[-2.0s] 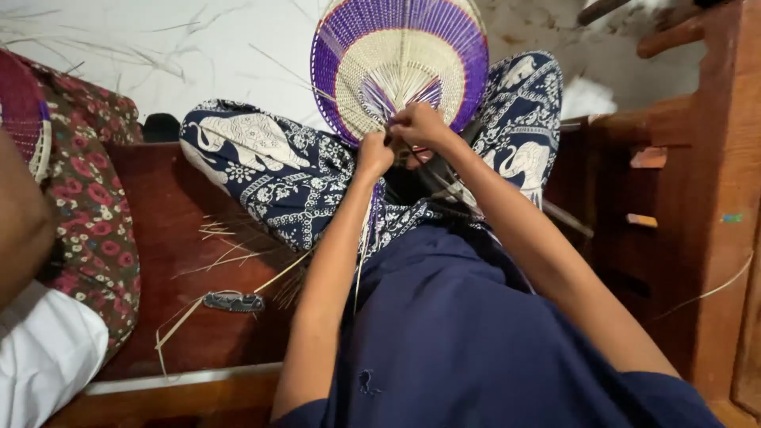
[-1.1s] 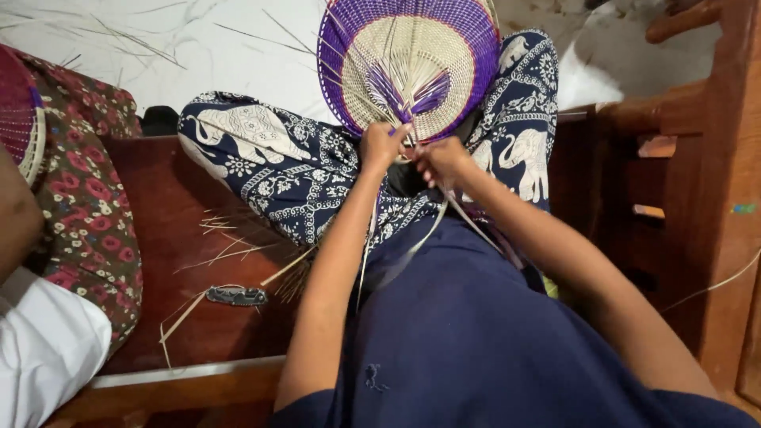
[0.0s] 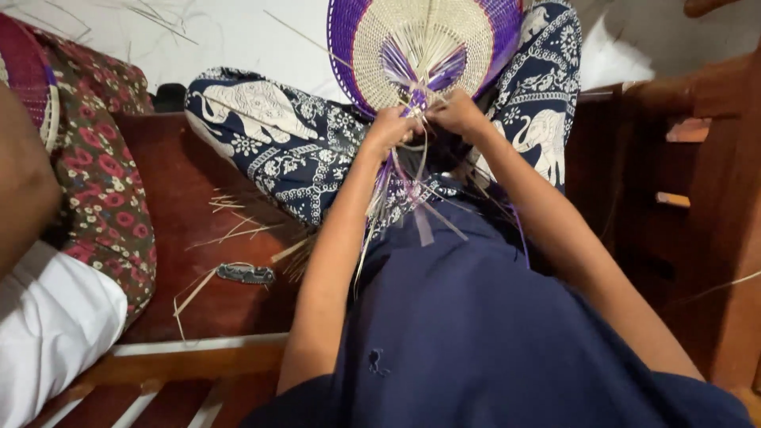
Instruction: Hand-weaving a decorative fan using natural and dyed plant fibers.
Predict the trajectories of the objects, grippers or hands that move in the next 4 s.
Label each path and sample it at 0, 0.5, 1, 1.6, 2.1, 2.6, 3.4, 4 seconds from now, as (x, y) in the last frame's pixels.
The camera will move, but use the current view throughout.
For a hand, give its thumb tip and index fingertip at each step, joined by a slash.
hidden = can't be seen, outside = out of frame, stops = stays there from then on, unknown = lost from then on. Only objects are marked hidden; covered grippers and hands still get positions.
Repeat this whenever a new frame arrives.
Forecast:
left hand: (420, 128)/(418, 124) (420, 116)/(419, 120) (423, 116)/(419, 120) (421, 121)/(420, 129) (416, 119)/(417, 129) (417, 125)/(410, 132) (410, 125)/(405, 126) (407, 89)/(406, 114)
right hand: (423, 114)/(424, 114) (401, 93)/(414, 121) (459, 167)/(481, 162) (424, 127)/(428, 127) (417, 140)/(415, 130) (411, 130)/(422, 114) (410, 121)/(421, 109) (420, 96)/(419, 127)

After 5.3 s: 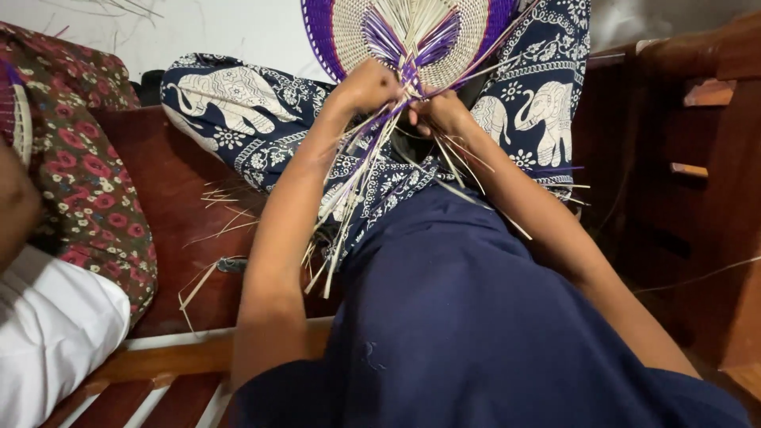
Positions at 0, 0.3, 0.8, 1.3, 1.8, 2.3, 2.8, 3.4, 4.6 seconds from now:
left hand: (396, 96)/(387, 107) (402, 97)/(400, 96) (408, 98)/(401, 96) (408, 103)/(401, 105) (396, 110)/(395, 112) (397, 116)/(395, 117) (406, 107)/(395, 114) (406, 101)/(404, 105) (399, 98)/(400, 107)
right hand: (412, 107)/(410, 109) (414, 107)/(416, 117) (410, 105)/(409, 108) (407, 100)/(415, 92) (424, 121)/(413, 94) (420, 121)/(417, 108) (420, 122)/(411, 101) (440, 145)/(429, 118) (397, 50)/(396, 73)

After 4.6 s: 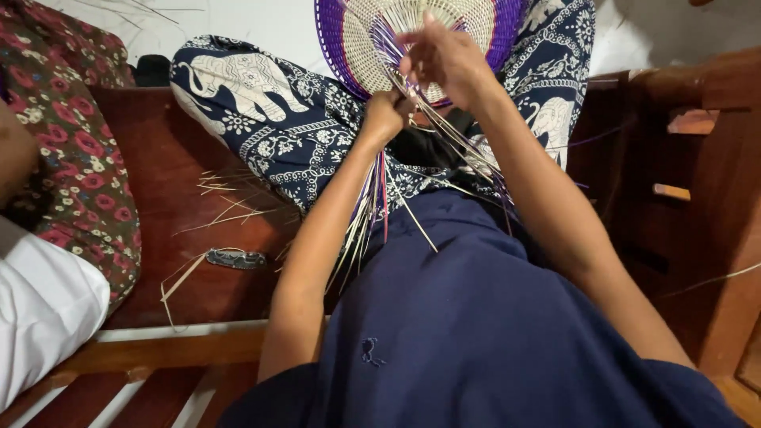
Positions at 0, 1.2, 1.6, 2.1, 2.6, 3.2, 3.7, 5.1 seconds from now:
right hand: (418, 57)/(416, 79) (410, 84)/(409, 85) (417, 106)/(418, 92) (435, 132)/(431, 129) (463, 118)/(456, 125) (393, 135)/(392, 144) (417, 79)/(426, 101) (426, 125)/(431, 131)

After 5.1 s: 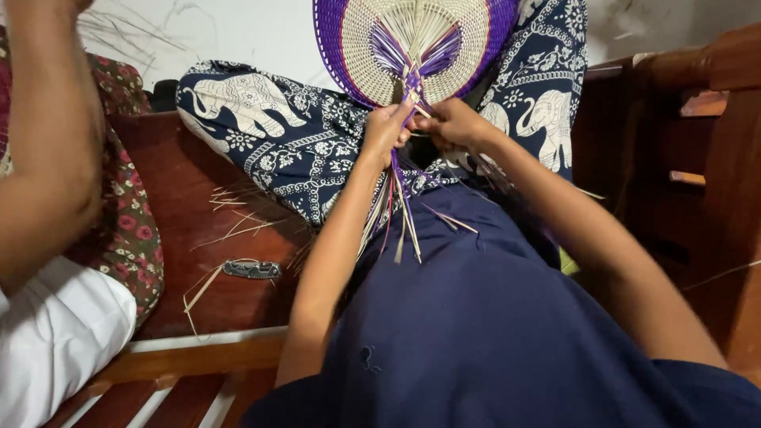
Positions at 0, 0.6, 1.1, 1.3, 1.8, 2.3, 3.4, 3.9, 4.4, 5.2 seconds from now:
left hand: (412, 104)/(415, 120) (408, 114)/(413, 127) (401, 102)/(404, 102) (404, 109)/(404, 115) (409, 87)/(409, 110) (392, 102)/(394, 115) (419, 94)/(418, 100) (422, 93)/(418, 106) (407, 114)/(398, 123) (413, 120)/(398, 96)
right hand: (422, 126)/(427, 132) (414, 121)/(423, 110) (406, 109)/(418, 109) (406, 115)/(419, 109) (412, 92)/(414, 107) (406, 95)/(418, 112) (427, 123)/(426, 119) (428, 117)/(424, 119) (414, 125)/(419, 127) (410, 121)/(415, 117)

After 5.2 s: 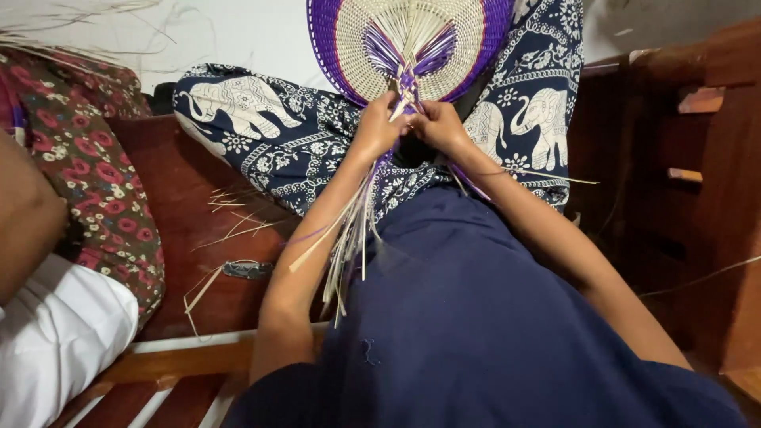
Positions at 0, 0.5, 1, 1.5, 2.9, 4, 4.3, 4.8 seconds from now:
left hand: (411, 117)/(396, 93) (401, 118)/(400, 123) (398, 118)/(398, 128) (395, 108)/(395, 115) (413, 113)/(408, 111) (413, 113)/(400, 103) stops
right hand: (408, 119)/(413, 114) (418, 134)/(415, 129) (416, 130)/(416, 126) (416, 113)/(415, 108) (422, 95)/(423, 90) (432, 100)/(423, 89) (427, 103)/(423, 103) (426, 108)/(433, 108)

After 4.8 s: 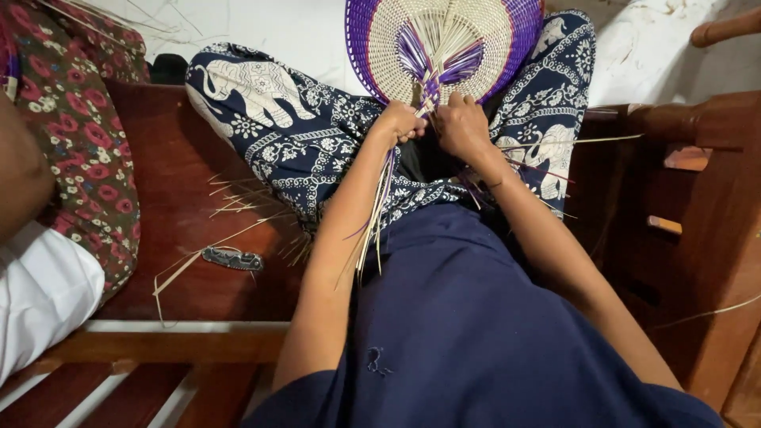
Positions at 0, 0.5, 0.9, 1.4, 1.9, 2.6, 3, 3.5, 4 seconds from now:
left hand: (425, 123)/(414, 112) (426, 124)/(415, 112) (425, 123)/(413, 111) (422, 118)/(420, 130) (419, 126)/(420, 125) (427, 108)/(420, 131) (426, 106)/(427, 121) (428, 107)/(415, 117) (426, 104)/(422, 121)
right hand: (439, 122)/(445, 123) (441, 116)/(442, 112) (444, 125)/(452, 124) (425, 140)/(436, 131) (421, 100)/(429, 117) (443, 101)/(444, 111) (451, 100)/(440, 101) (434, 117)/(436, 117) (432, 112)/(431, 118)

